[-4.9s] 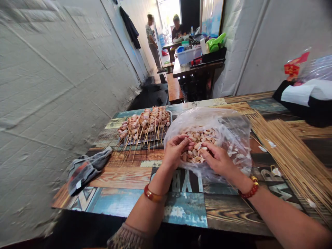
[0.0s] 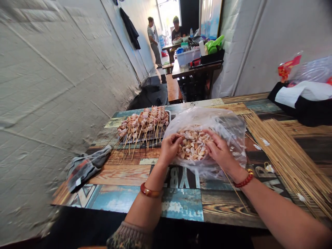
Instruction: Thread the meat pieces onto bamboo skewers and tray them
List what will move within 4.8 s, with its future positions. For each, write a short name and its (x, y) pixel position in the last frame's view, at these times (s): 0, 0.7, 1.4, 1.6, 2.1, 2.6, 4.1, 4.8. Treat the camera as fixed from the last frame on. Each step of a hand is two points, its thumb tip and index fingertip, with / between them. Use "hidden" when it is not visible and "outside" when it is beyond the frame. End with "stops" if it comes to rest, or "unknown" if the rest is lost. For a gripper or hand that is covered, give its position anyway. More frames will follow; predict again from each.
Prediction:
bamboo skewer: (222, 168) (221, 172) (220, 171) (220, 171) (216, 169) (212, 168) (201, 161) (203, 168)
small pink meat piece: (181, 138) (186, 139) (187, 138) (187, 139) (193, 139) (189, 139) hidden hidden
left hand: (184, 138)/(184, 138) (190, 140)/(189, 141) (188, 139)/(186, 138) (188, 140)/(186, 138) (197, 145)/(195, 144) (193, 139)/(192, 140) (182, 133)/(186, 136) (192, 138)/(192, 144)
right hand: (207, 142)/(202, 132) (200, 149)/(193, 139) (199, 148)/(193, 139) (197, 148)/(193, 139) (197, 149)/(196, 133) (195, 149)/(194, 151) (195, 153)/(194, 161) (193, 151)/(195, 155)

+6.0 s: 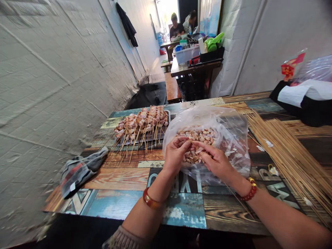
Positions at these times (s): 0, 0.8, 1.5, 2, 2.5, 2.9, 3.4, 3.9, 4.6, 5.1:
left hand: (193, 142)/(189, 140) (191, 141)/(189, 139) (193, 143)/(189, 141) (193, 143)/(189, 142) (194, 144)/(191, 143) (194, 143)/(188, 142) (193, 143)/(188, 143) (193, 143)/(189, 144) (194, 145)/(190, 144) (196, 145)/(194, 146)
right hand: (200, 153)/(192, 144) (199, 153)/(190, 143) (198, 152)/(191, 144) (198, 152)/(192, 144) (199, 152)/(192, 145) (199, 153)/(194, 136) (199, 153)/(193, 139) (200, 153)/(192, 139) (200, 152)/(194, 142) (200, 152)/(196, 142)

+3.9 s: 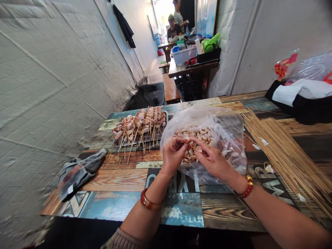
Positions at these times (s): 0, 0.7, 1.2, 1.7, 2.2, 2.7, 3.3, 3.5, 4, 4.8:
bamboo skewer: (220, 176) (219, 178) (217, 179) (215, 168) (225, 173) (225, 173) (224, 174) stops
left hand: (190, 143)/(186, 144) (191, 145)/(187, 145) (193, 145)/(191, 146) (190, 143)/(187, 140) (188, 148)/(191, 149) (183, 149)/(186, 146) (189, 149)/(187, 152) (190, 146)/(187, 152) (190, 144)/(187, 146) (186, 141)/(185, 148)
right hand: (196, 153)/(189, 139) (196, 152)/(191, 142) (197, 152)/(193, 142) (200, 145)/(197, 138) (207, 138)/(204, 133) (205, 139)/(202, 134) (203, 140)/(200, 136) (204, 140)/(200, 136) (197, 147)/(191, 140) (197, 146)/(191, 141)

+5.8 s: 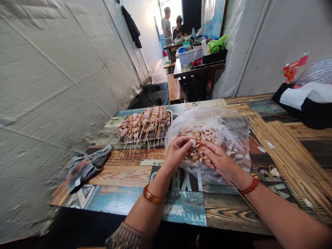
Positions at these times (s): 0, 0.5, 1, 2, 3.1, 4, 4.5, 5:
left hand: (195, 143)/(195, 141) (191, 142)/(192, 137) (192, 142)/(193, 137) (192, 141)/(192, 141) (194, 143)/(192, 143) (196, 146)/(195, 147) (198, 147)/(197, 149) (188, 140)/(187, 140)
right hand: (200, 147)/(193, 144) (201, 147)/(194, 143) (200, 147)/(193, 142) (202, 147)/(195, 138) (201, 151)/(195, 137) (202, 151)/(196, 141) (202, 151)/(199, 144) (202, 148)/(199, 137)

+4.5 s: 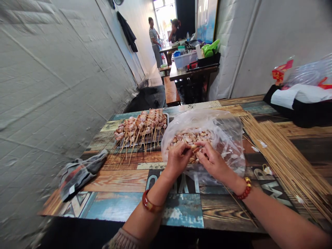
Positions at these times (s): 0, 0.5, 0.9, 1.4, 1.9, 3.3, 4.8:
bamboo skewer: (219, 181) (216, 175) (209, 168) (202, 161) (203, 162) (195, 162) (196, 163)
cream fatty meat piece: (192, 147) (185, 140) (181, 134) (181, 131) (184, 130) (174, 134) (174, 137)
left hand: (194, 149)/(193, 151) (184, 143)/(183, 142) (180, 138)/(176, 135) (195, 146)/(199, 145) (199, 148)/(206, 146) (180, 138)/(184, 138) (174, 136)/(177, 137)
right hand: (197, 153)/(194, 146) (197, 150)/(195, 139) (196, 152)/(193, 159) (195, 152)/(198, 162) (196, 152)/(199, 163) (193, 157)/(190, 162) (193, 159)/(191, 166)

